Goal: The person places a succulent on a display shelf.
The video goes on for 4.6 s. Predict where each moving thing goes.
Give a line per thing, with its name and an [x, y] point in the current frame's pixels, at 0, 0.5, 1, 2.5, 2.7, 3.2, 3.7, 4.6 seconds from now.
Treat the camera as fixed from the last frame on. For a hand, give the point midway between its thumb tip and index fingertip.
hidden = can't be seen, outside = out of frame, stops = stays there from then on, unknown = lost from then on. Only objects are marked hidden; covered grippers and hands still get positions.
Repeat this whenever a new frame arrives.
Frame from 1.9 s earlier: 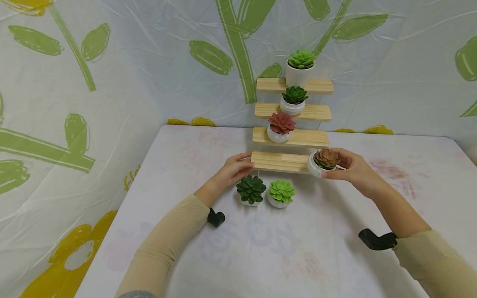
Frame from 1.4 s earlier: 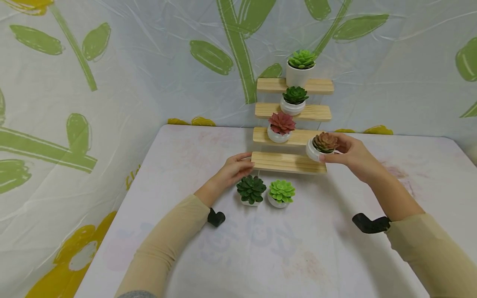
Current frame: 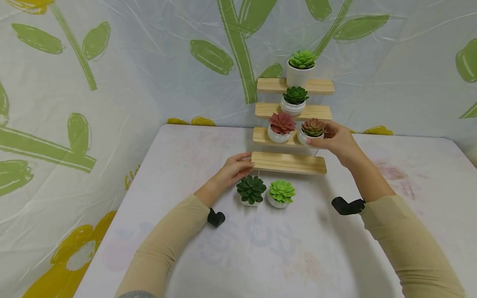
right hand: [316, 132] [317, 130] [317, 130] [338, 141] [338, 147] [321, 177] [299, 191] [287, 194]

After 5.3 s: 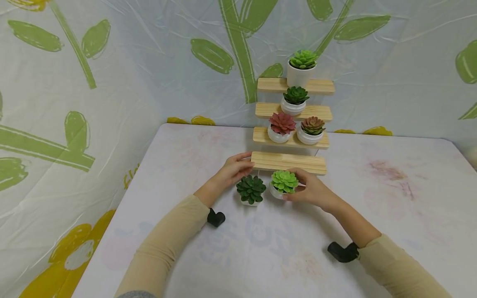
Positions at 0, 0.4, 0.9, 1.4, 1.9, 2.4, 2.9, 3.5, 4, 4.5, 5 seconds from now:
light green succulent in round white pot: [283, 185] [283, 175] [278, 164] [274, 157] stops
right hand: [290, 185] [290, 176] [285, 165] [283, 158] [283, 156] [284, 156] [291, 159] [300, 167] [298, 181] [282, 191] [267, 193]

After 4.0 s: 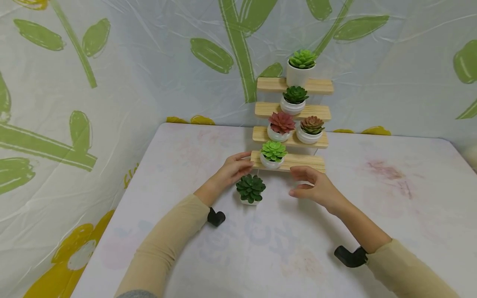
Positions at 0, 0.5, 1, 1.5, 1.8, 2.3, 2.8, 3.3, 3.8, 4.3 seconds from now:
dark green succulent in square white pot: [250, 190] [250, 190] [250, 190] [251, 190] [250, 189] [251, 190] [259, 191] [279, 189] [298, 176] [301, 164]
right hand: [297, 180] [282, 190] [266, 191] [260, 193] [260, 193] [260, 192] [268, 193] [289, 192] [307, 181] [310, 168]

